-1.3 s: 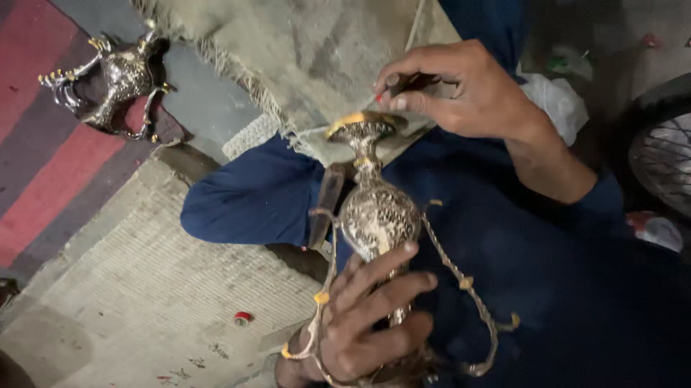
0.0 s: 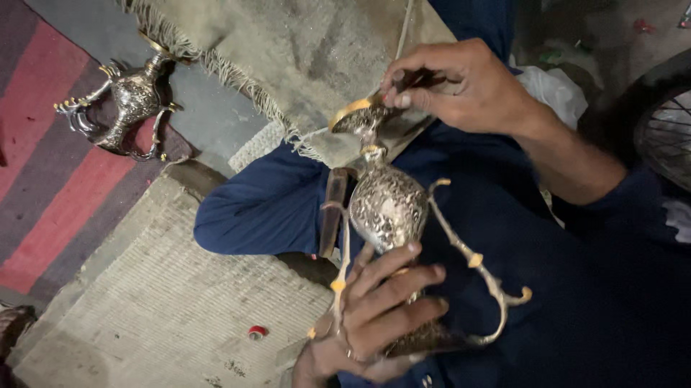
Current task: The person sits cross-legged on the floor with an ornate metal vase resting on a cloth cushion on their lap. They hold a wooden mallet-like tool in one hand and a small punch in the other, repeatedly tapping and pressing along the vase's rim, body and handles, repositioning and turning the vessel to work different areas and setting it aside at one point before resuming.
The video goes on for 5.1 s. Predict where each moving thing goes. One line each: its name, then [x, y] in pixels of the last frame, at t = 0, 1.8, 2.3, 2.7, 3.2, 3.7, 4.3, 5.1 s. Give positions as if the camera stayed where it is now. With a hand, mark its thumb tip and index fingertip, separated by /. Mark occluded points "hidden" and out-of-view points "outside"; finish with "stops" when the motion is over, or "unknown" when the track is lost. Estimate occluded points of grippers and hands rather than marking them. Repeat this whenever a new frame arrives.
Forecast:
wooden mallet stick: [333, 212] [333, 212] [337, 186] [274, 209] [289, 195] [336, 152] [343, 165] [292, 137]
small metal punch with red tip: [408, 82] [430, 30] [425, 79] [425, 100] [420, 110] [427, 114] [397, 117] [429, 95]
thin pale rope: [405, 27] [389, 78] [382, 75] stops
left hand: [425, 353]/[437, 309] [428, 346]/[409, 279] [342, 189]/[325, 173] [287, 215]/[274, 199] [297, 219]/[269, 171] [321, 167]/[336, 105] [314, 171]/[340, 116] [286, 175]/[282, 99]
right hand: [404, 98]/[391, 84] [431, 51]/[424, 34] [418, 89]/[411, 73] [405, 117]/[398, 101] [401, 125]/[397, 112] [403, 120]/[403, 110] [408, 125]/[403, 121] [417, 107]/[417, 93]

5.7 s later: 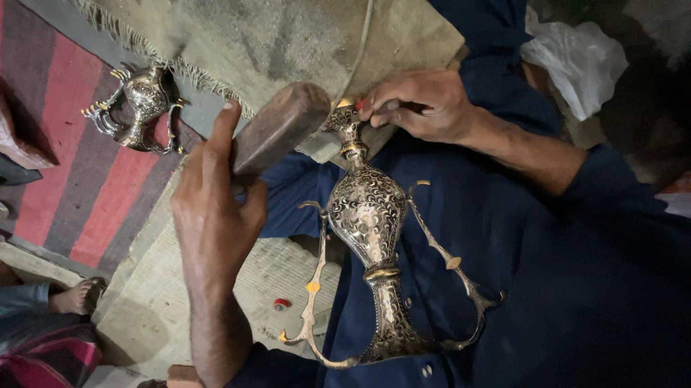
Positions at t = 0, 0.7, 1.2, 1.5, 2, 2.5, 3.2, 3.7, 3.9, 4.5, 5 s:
ornate two-handled metal vase: [367, 211] [367, 211] [367, 211] [367, 211] [367, 211] [367, 211] [367, 211] [367, 211] [367, 211] [370, 208] [413, 184]
wooden mallet stick: [259, 145] [283, 155] [280, 166] [275, 165] [282, 151] [263, 168] [246, 143] [254, 156] [278, 155] [260, 182] [269, 182]
small metal punch with red tip: [383, 106] [403, 109] [364, 113] [392, 93] [376, 104] [364, 113] [399, 85] [411, 58] [416, 93] hidden hidden
thin pale rope: [357, 61] [357, 61] [357, 61] [357, 61] [357, 61] [357, 61] [357, 61] [357, 61] [357, 61] [357, 61] [320, 74]
left hand: [250, 180]/[226, 107] [261, 152]/[253, 107] [273, 148]/[294, 113] [246, 158]/[246, 118] [256, 154]/[259, 106] [266, 151]/[290, 122] [250, 179]/[219, 114] [266, 188]/[244, 151] [279, 188]/[262, 150] [308, 148]/[285, 123] [274, 124]/[270, 104]
right hand: [374, 119]/[375, 107] [383, 110]/[381, 101] [386, 131]/[374, 117] [382, 100]/[377, 91] [381, 110]/[374, 101] [385, 126]/[376, 121] [394, 97]/[392, 82] [404, 71]/[409, 60] [422, 91]/[422, 95] [411, 200]/[373, 188] [456, 187]/[403, 158]

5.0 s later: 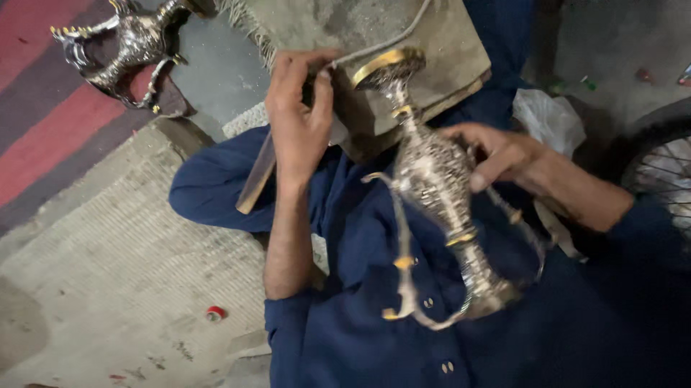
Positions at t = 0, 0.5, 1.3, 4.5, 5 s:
ornate two-handled metal vase: [434, 178] [465, 176] outside hidden hidden
thin pale rope: [387, 43] [412, 44] stops
left hand: [324, 79]/[331, 56] [370, 88]/[382, 59] [370, 114]/[361, 73] unknown
right hand: [474, 187]/[419, 159] [511, 183]/[453, 154] [495, 52]/outside unknown

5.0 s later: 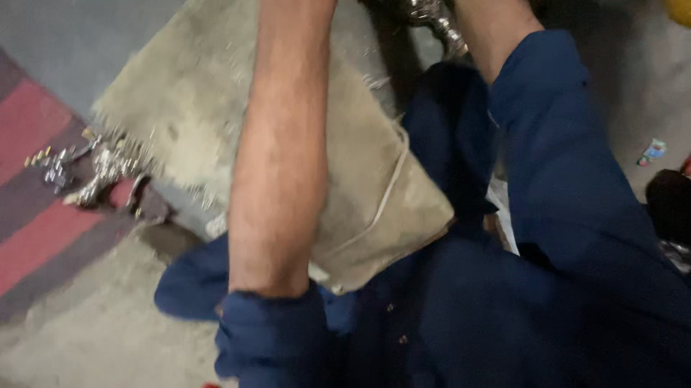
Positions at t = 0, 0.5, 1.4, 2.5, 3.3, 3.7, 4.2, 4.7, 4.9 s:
ornate two-handled metal vase: [112, 164] [112, 164] [44, 254] [346, 282] [354, 267] [358, 279] [360, 292] [356, 300] [356, 304]
thin pale rope: [380, 210] [380, 210] [380, 210] [325, 217] [342, 127] [347, 139] [350, 153] [349, 154] [346, 189]

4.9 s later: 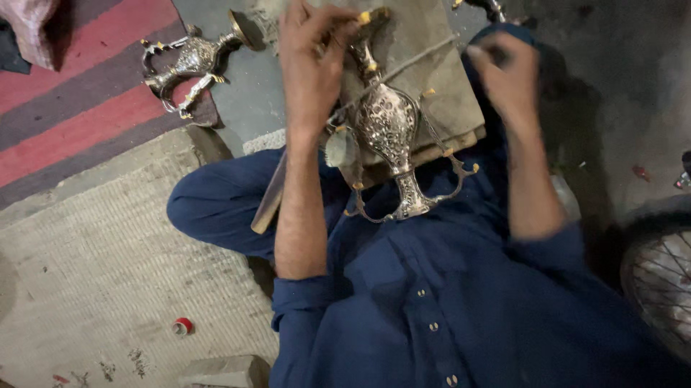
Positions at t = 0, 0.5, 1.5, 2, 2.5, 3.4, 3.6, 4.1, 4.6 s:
ornate two-handled metal vase: [388, 122] [390, 123] [365, 105] stops
wooden mallet stick: [272, 192] [272, 192] [254, 156] [293, 135] [275, 131] [292, 126] [290, 128] [295, 126] [295, 125]
small metal punch with red tip: hidden hidden hidden outside [297, 12] [295, 48] [298, 52] hidden hidden
left hand: [354, 27]/[351, 16] [329, 43]/[322, 31] [308, 56]/[298, 27] [291, 143]/[276, 129] [292, 129]/[275, 117] [296, 147]/[254, 118] [293, 147]/[244, 113] [278, 141]/[234, 100] [283, 141]/[240, 100]
right hand: [475, 49]/[477, 49] [477, 176]/[449, 164] [528, 53]/[543, 62] outside [295, 32]/[276, 14] [311, 54]/[284, 44] [317, 50]/[280, 50] [328, 55]/[301, 50] [320, 57]/[287, 52]

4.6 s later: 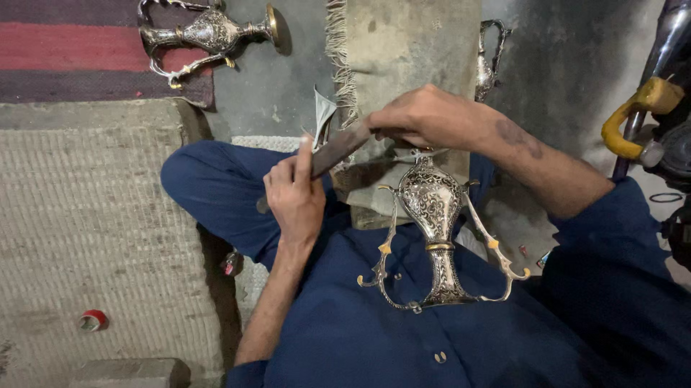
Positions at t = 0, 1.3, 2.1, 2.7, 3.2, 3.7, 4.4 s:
wooden mallet stick: [322, 163] [324, 154] [300, 158] [324, 137] [309, 136] [318, 135] [305, 116]
left hand: [314, 178]/[303, 141] [311, 169]/[305, 129] [334, 172]/[309, 138] [320, 167]/[304, 114] [316, 162]/[295, 113] [307, 158]/[303, 105] [308, 147]/[292, 86]
right hand: [388, 138]/[365, 124] [394, 138]/[374, 125] [399, 123]/[389, 105] [399, 126]/[388, 109] [397, 128]/[386, 113] [399, 124]/[389, 105] [397, 123]/[385, 106]

